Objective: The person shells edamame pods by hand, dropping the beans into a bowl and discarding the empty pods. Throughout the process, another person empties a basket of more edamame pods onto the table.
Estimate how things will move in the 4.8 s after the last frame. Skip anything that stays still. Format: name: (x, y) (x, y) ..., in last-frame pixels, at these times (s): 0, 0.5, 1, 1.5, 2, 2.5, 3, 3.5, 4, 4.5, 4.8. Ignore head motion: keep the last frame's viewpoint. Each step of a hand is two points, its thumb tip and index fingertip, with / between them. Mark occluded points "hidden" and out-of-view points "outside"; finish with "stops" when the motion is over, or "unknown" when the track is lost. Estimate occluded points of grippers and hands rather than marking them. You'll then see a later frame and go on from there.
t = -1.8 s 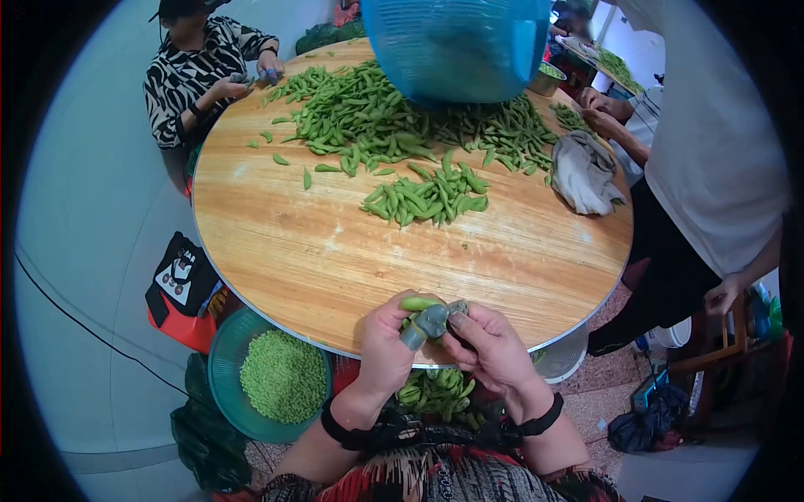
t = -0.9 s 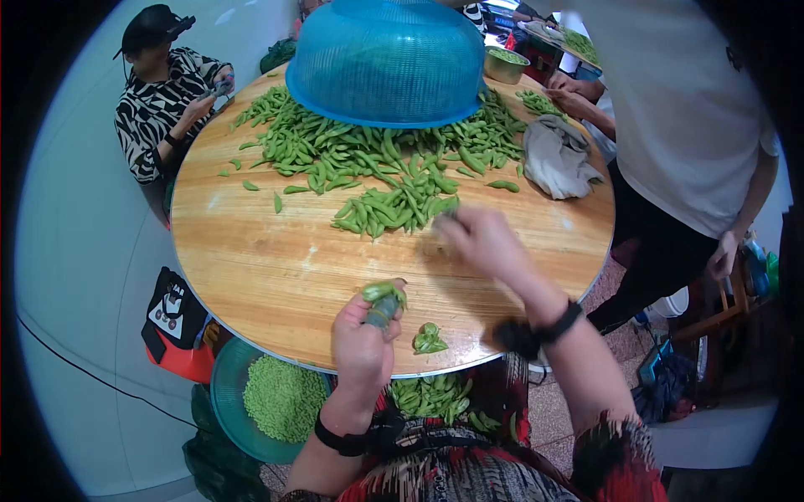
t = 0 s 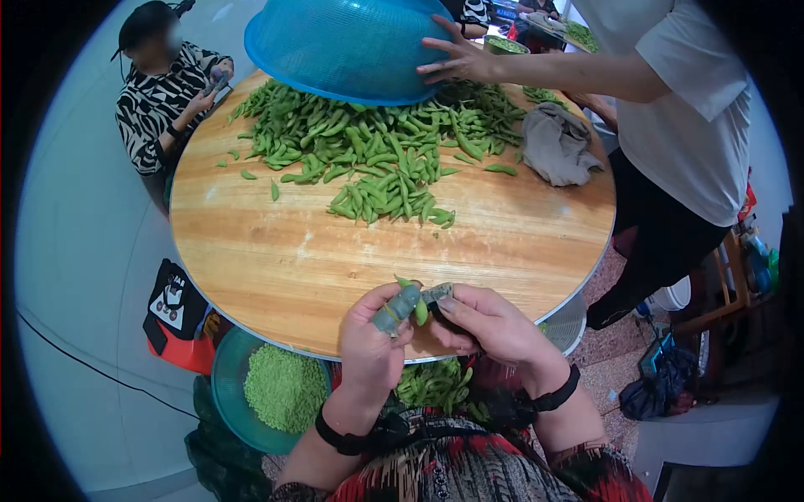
small black pod-slitting tool: (445, 316) (438, 319) (443, 289) (453, 266) (434, 291) (433, 284) (432, 278) (420, 315) (456, 323) (454, 225) (460, 278)
green edamame pod: (418, 306) (422, 323) (396, 296) (415, 303) (428, 324) hidden hidden hidden hidden hidden hidden
green edamame pod: hidden hidden hidden hidden (436, 216) (433, 210) (411, 283) (399, 316) (421, 321) (460, 301) hidden
green edamame pod: hidden hidden hidden hidden hidden hidden (443, 222) (443, 222) (443, 222) (441, 223) (420, 270)
left hand: (404, 301)/(411, 286) (401, 303)/(415, 303) (419, 303)/(412, 274) (414, 294)/(415, 270) (413, 325)/(412, 303) (253, 379)/(248, 366) (394, 294)/(404, 269) (390, 300)/(393, 294) (431, 320)/(433, 312) (431, 345)/(450, 326) (421, 283)/(426, 268)
right hand: (440, 303)/(446, 332) (434, 310)/(439, 335) (428, 291)/(430, 294) (432, 269)/(438, 275) (435, 287)/(435, 301) (448, 222)/(460, 217) (422, 283)/(416, 296) (418, 313)/(418, 338) (439, 324)/(437, 339) (453, 231)/(468, 234) (441, 284)/(450, 296)

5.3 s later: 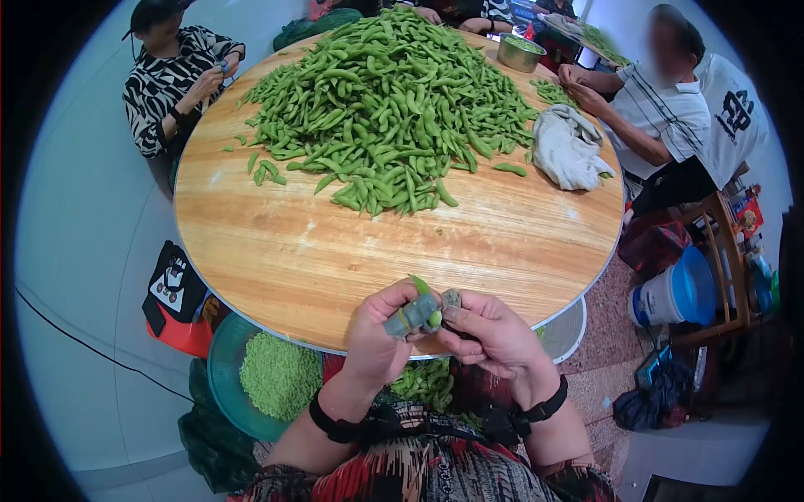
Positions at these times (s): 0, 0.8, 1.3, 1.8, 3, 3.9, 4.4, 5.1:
small black pod-slitting tool: (455, 326) (425, 310) (469, 241) (455, 325) (456, 314) (451, 319) (443, 303) (464, 249)
green edamame pod: (426, 297) (399, 289) (398, 310) hidden hidden hidden hidden hidden
green edamame pod: (446, 195) (446, 195) (438, 231) (421, 293) (427, 333) hidden hidden hidden
green edamame pod: hidden hidden hidden hidden hidden (428, 291) (403, 284) (420, 301)
left hand: (420, 300)/(425, 295) (397, 292)/(409, 279) (430, 319)/(433, 291) (415, 292)/(417, 284) (416, 327)/(424, 297) (423, 296)/(428, 284) (414, 301)/(421, 282) (413, 305)/(427, 279)
right hand: (448, 306)/(449, 328) (418, 310)/(435, 311) (450, 250)/(456, 252) (449, 305)/(444, 323) (437, 321)/(434, 311) (448, 305)/(439, 321) (437, 293)/(437, 312) (462, 253)/(469, 249)

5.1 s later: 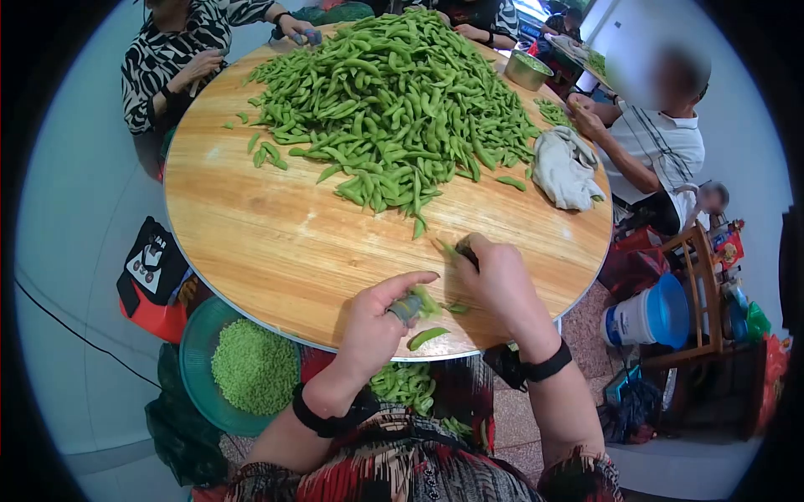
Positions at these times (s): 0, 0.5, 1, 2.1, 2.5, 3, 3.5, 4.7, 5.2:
small black pod-slitting tool: (467, 255) (478, 309) (462, 335) (445, 303) (460, 308) (449, 299) (441, 284) (466, 342) (458, 283)
green edamame pod: (446, 250) (449, 296) (440, 322) (402, 322) hidden hidden hidden hidden hidden
green edamame pod: (427, 336) (427, 336) hidden hidden hidden (417, 320) (405, 308) hidden hidden
left hand: (417, 306)/(433, 281) (438, 307)/(445, 285) (428, 320)/(434, 307) (424, 330)/(416, 268) (431, 330)/(430, 311) (412, 305)/(416, 288) (411, 312)/(409, 296) (430, 349)/(432, 339) (411, 324)/(414, 302)
right hand: (465, 259)/(471, 256) (464, 311)/(459, 311) (456, 316)/(451, 331) (424, 311)/(425, 292) (440, 312)/(437, 293) (428, 293)/(432, 277) (422, 283)/(416, 273) (451, 339)/(445, 340) (453, 298)/(460, 280)

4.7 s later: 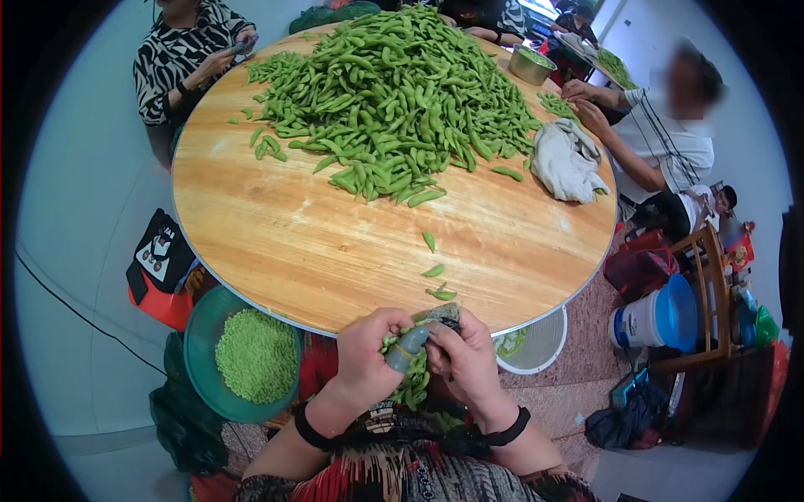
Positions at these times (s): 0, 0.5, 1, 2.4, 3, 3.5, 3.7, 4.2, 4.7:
small black pod-slitting tool: (447, 328) (446, 269) (439, 326) (440, 292) (434, 317) (443, 314) (429, 315) (448, 303) (467, 290)
green edamame pod: (433, 271) (431, 270) (417, 303) hidden hidden hidden hidden hidden hidden
green edamame pod: (428, 240) (428, 240) (428, 240) (413, 295) (409, 318) (392, 306) (382, 306) (429, 327) hidden
left hand: (410, 332)/(412, 322) (390, 305)/(395, 285) (404, 293)/(407, 284) (402, 295)/(408, 268) (407, 308)/(415, 300) (420, 325)/(423, 300) (405, 313)/(406, 290) (407, 299)/(413, 285) (423, 296)/(433, 267)
right hand: (432, 323)/(426, 324) (440, 285)/(448, 267) (435, 311)/(433, 337) (423, 302)/(426, 308) (429, 311)/(422, 328) (427, 312)/(427, 321) (414, 314)/(428, 316) (420, 204)/(431, 208) (459, 295)/(461, 307)

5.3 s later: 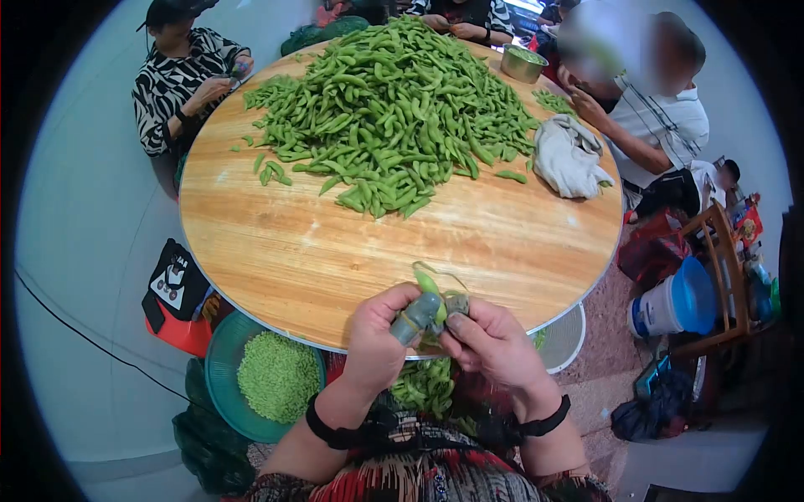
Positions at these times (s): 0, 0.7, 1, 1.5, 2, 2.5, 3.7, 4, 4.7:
small black pod-slitting tool: (455, 328) (454, 307) (463, 268) (472, 268) (472, 246) (460, 330) (462, 310) (463, 306) (479, 311)
green edamame pod: hidden hidden hidden hidden (444, 248) (411, 296) (426, 307) hidden hidden
green edamame pod: hidden hidden hidden hidden hidden hidden hidden (424, 287) (440, 290)
handful of shelled green beans: (412, 310) (406, 280) (418, 285) (220, 346) hidden hidden hidden hidden hidden
left hand: (430, 308)/(433, 305) (419, 296)/(429, 261) (429, 303)/(439, 280) (202, 324)/(209, 315) (309, 323)/(313, 294) (422, 290)/(425, 294) (413, 310)/(407, 261) (424, 292)/(430, 287) (452, 297)/(450, 290)
right hand: (451, 316)/(450, 334) (454, 301)/(449, 321) (441, 268)/(446, 270) (467, 286)/(472, 277) (461, 255)/(456, 260) (454, 316)/(457, 342) (450, 311)/(452, 290) (450, 303)/(459, 303) (462, 306)/(462, 323)

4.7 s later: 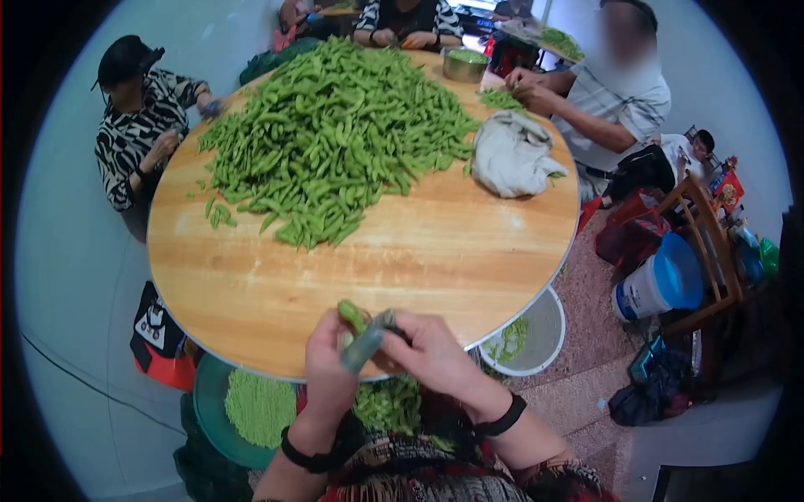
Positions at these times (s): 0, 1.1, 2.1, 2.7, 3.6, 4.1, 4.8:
small black pod-slitting tool: (397, 335) hidden (347, 338) (362, 315) (385, 283) (354, 363) (277, 339)
green edamame pod: hidden hidden (322, 319) (325, 299) (348, 368) (365, 411) hidden
green edamame pod: hidden (330, 295) (330, 295) (330, 295) (330, 295) (330, 295) (387, 308)
left hand: (365, 324)/(366, 317) (367, 312)/(369, 279) (316, 301)/(327, 305) (343, 307)/(343, 294) (361, 315)/(356, 277) (275, 368)/(264, 353) (253, 364)/(257, 341)
right hand: (378, 332)/(382, 348) (385, 285)/(397, 276) (345, 319)/(347, 345) (352, 313)/(361, 321) (364, 286)/(365, 279) (346, 375)/(342, 374) (265, 342)/(263, 320)

